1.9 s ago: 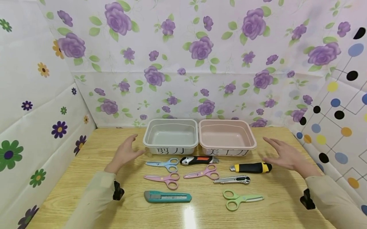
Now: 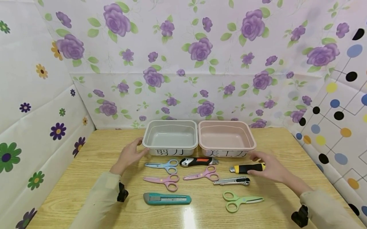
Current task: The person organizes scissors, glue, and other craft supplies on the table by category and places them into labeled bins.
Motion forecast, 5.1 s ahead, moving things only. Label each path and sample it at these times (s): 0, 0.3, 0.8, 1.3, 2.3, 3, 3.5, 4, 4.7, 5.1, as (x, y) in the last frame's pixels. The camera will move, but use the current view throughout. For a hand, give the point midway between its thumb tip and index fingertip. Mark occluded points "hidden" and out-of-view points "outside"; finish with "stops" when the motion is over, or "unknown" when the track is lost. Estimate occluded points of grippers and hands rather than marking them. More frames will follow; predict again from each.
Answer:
green scissors: (240, 201) (240, 201) (240, 201) (240, 201) (240, 201) (238, 199) (237, 198) (237, 196) (233, 191) (229, 186)
right hand: (243, 161) (243, 168) (248, 180) (250, 190) (248, 197) (246, 195) (246, 191) (246, 187) (242, 183) (237, 178)

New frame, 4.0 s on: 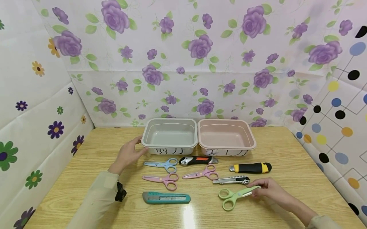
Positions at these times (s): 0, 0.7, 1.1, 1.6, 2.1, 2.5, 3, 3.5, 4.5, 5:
green scissors: (236, 195) (233, 190) (229, 185) (223, 178) (216, 171) (213, 168) (208, 162) (204, 155) (190, 143) (189, 136)
right hand: (245, 187) (241, 183) (237, 177) (231, 169) (224, 163) (220, 160) (215, 155) (212, 149) (198, 136) (197, 130)

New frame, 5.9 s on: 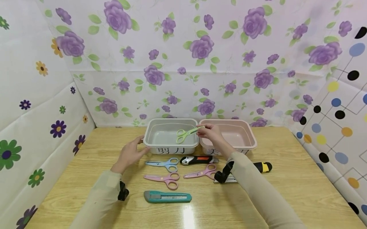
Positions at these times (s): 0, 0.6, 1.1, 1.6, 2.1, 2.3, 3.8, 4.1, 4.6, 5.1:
green scissors: (188, 133) (188, 136) (186, 138) (181, 140) (178, 140) (178, 141) (168, 144) stops
right hand: (195, 127) (191, 129) (188, 132) (186, 133) (184, 133) (185, 133) (198, 142) (204, 147) (210, 158) (210, 167)

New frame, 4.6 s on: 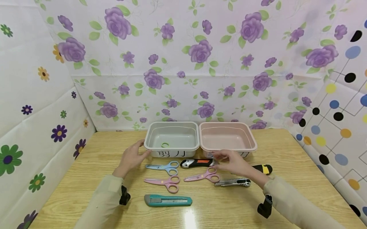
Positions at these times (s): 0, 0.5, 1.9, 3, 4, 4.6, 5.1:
right hand: (210, 160) (210, 169) (208, 173) (207, 172) (206, 169) (207, 169) (209, 167)

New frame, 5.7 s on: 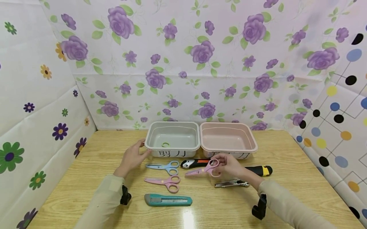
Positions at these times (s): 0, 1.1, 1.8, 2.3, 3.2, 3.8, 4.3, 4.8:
pink scissors: (205, 169) (201, 159) (195, 148) (193, 144) (190, 138) (188, 139) (186, 141) (184, 142)
right hand: (209, 164) (206, 153) (200, 142) (198, 139) (194, 134) (190, 134) (188, 135) (186, 135)

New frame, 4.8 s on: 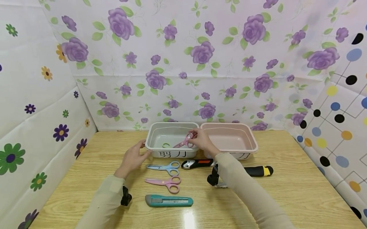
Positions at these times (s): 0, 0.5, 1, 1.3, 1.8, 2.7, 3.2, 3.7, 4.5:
right hand: (186, 136) (186, 137) (185, 135) (186, 133) (189, 136) (188, 154) (181, 171) (175, 179) (173, 181)

